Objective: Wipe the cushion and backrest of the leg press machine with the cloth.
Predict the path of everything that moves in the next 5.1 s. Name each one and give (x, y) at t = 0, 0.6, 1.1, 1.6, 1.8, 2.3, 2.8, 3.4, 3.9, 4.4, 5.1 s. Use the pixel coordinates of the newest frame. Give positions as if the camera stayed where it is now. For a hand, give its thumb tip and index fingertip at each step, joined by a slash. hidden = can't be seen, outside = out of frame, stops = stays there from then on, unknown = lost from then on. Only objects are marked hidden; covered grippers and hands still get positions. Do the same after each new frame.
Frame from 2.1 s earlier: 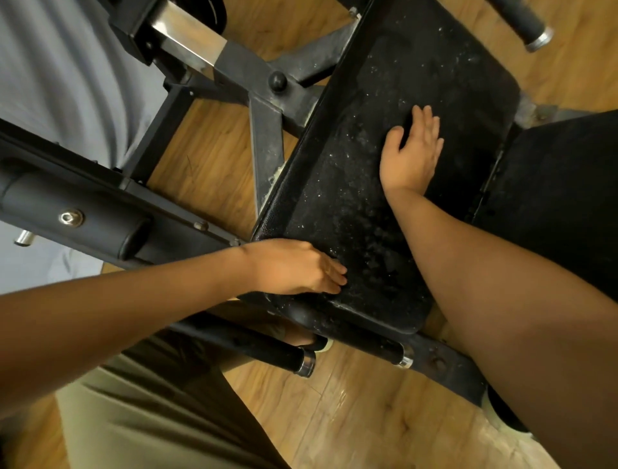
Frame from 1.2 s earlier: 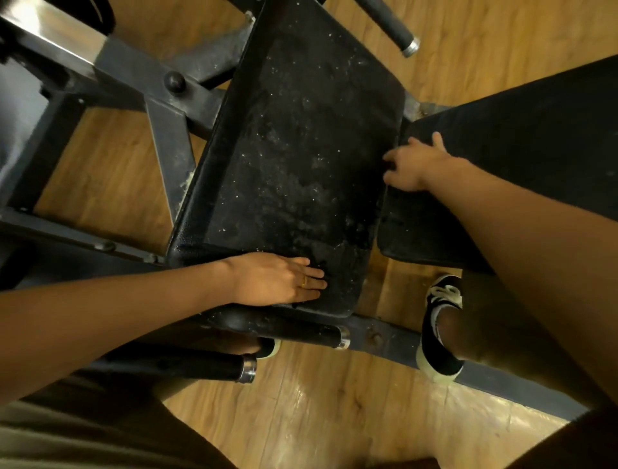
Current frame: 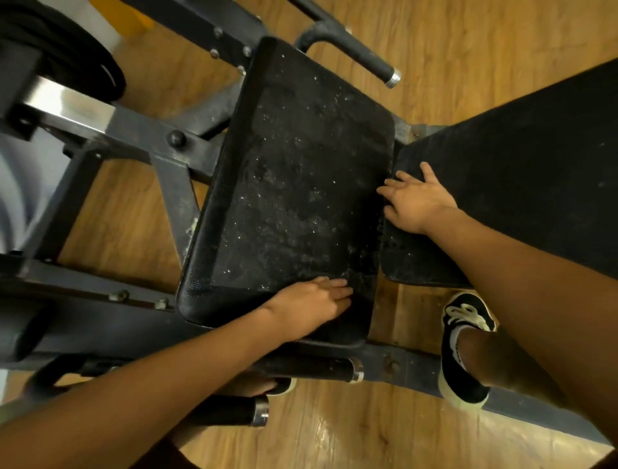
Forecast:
left hand: (329, 303)/(360, 290) (226, 247)/(234, 210) (253, 161)/(252, 136) (259, 102)/(265, 91) (253, 119)/(260, 104) (267, 74)/(272, 65) (277, 51)/(279, 44) (270, 78)/(277, 61) (249, 173)/(254, 155) (233, 235)/(242, 205) (220, 294)/(227, 247)
right hand: (386, 204)/(380, 185) (338, 204)/(352, 183) stops

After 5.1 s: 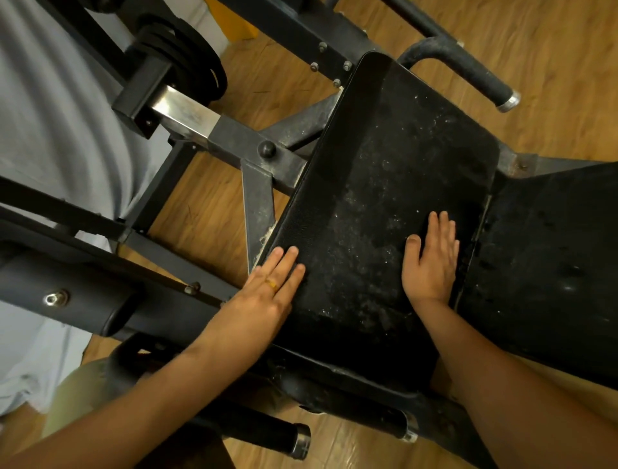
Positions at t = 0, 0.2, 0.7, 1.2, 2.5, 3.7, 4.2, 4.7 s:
left hand: (281, 308)/(297, 264) (281, 307)/(304, 263) (346, 177)/(358, 153) (349, 164)/(361, 139) (394, 87)/(397, 79) (382, 113)/(388, 103) (355, 178)/(365, 160) (331, 217)/(342, 198)
right hand: (418, 236)/(438, 215) (418, 236)/(438, 215) (418, 236)/(438, 214) (421, 205)/(438, 183) stops

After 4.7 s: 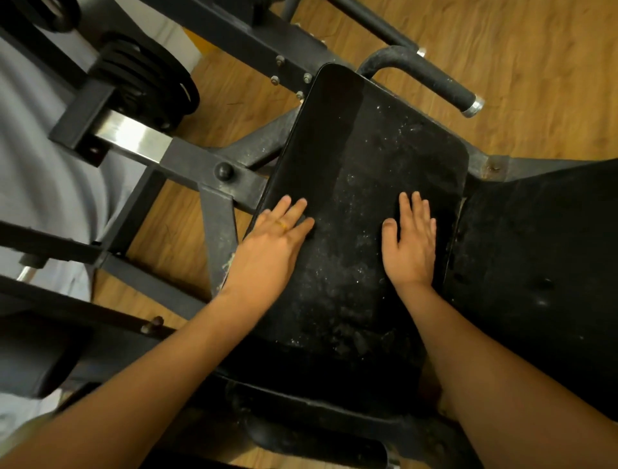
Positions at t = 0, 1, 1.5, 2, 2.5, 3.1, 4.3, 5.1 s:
small blue-grey cloth: hidden hidden hidden hidden hidden (353, 108) (364, 84) hidden
left hand: (296, 238)/(307, 217) (272, 313)/(291, 286) (255, 358)/(281, 324) (289, 275)/(307, 245) (346, 111)/(352, 94) (359, 142)/(364, 100) (370, 103)/(369, 77) (357, 144)/(358, 119)

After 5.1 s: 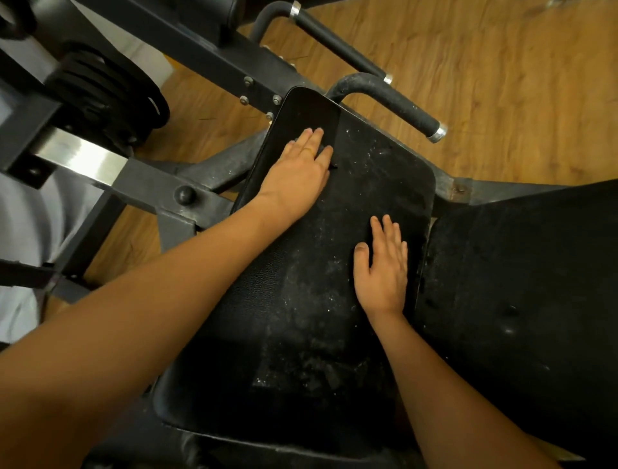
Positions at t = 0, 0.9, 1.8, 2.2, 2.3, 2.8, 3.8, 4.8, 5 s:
small blue-grey cloth: hidden (282, 192) (266, 240) (256, 286) (247, 319) (268, 398) (376, 370) (384, 308) (394, 265)
left hand: (326, 168)/(327, 143) (232, 291)/(230, 248) (230, 289)/(230, 248) (227, 287)/(230, 246) (229, 287)/(230, 247) (228, 288)/(229, 248) (234, 290)/(235, 250) (248, 294)/(250, 254) (248, 293)/(250, 253)
right hand: (366, 244)/(378, 218) (262, 192)/(285, 159) (265, 256)/(287, 228) (255, 303)/(274, 271) (246, 341)/(265, 304) (288, 415)/(273, 376) (375, 387)/(382, 363) (384, 323)/(391, 298) (399, 275)/(407, 256)

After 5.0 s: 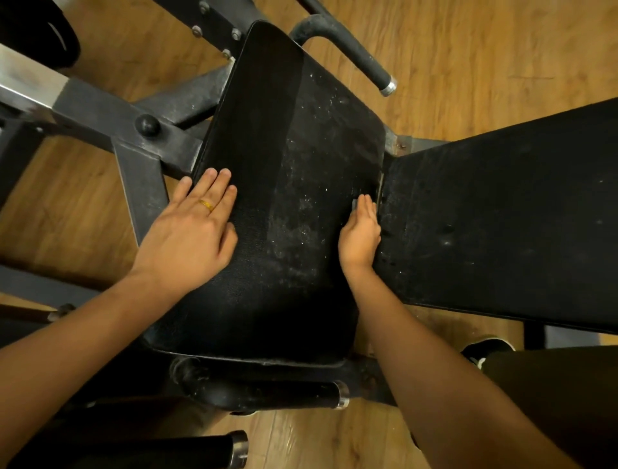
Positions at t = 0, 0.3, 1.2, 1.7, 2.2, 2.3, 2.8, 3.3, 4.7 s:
small blue-grey cloth: (354, 205) (351, 219) (368, 146) (381, 116) (355, 104) (346, 97) (328, 83) (365, 105) (360, 137)
left hand: (230, 223)/(226, 187) (232, 223)/(228, 185) (247, 190)/(245, 154) (250, 187)/(246, 154) stops
right hand: (359, 213)/(365, 197) (355, 232)/(360, 212) (371, 146)/(371, 142) (379, 115)/(378, 115) (361, 107)/(356, 96) (351, 102)/(347, 91) (332, 83)/(327, 74) (367, 104)/(361, 98) (364, 147)/(369, 131)

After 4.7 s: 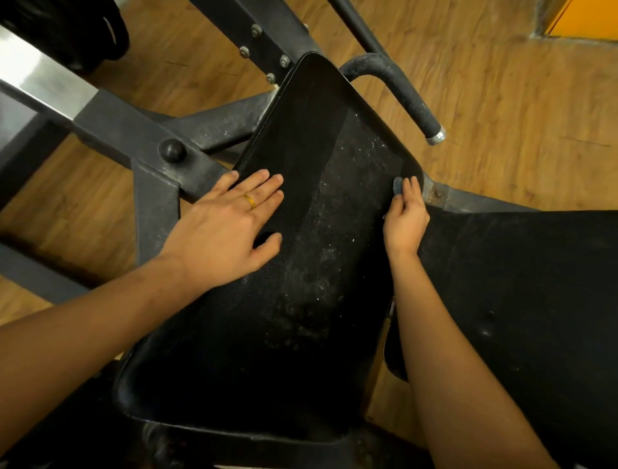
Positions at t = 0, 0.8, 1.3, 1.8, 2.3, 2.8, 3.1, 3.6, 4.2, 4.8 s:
small blue-grey cloth: (398, 186) (356, 286) (335, 325) (378, 228) (394, 180) (392, 167) (397, 148) (397, 169) (394, 158) (379, 201)
right hand: (401, 197)/(408, 180) (356, 295)/(363, 282) (333, 337)/(342, 321) (383, 237)/(388, 227) (400, 186)/(401, 178) (394, 172)/(398, 164) (402, 149)/(399, 141) (387, 184)/(403, 151) (397, 167)/(402, 156) (381, 210)/(387, 199)

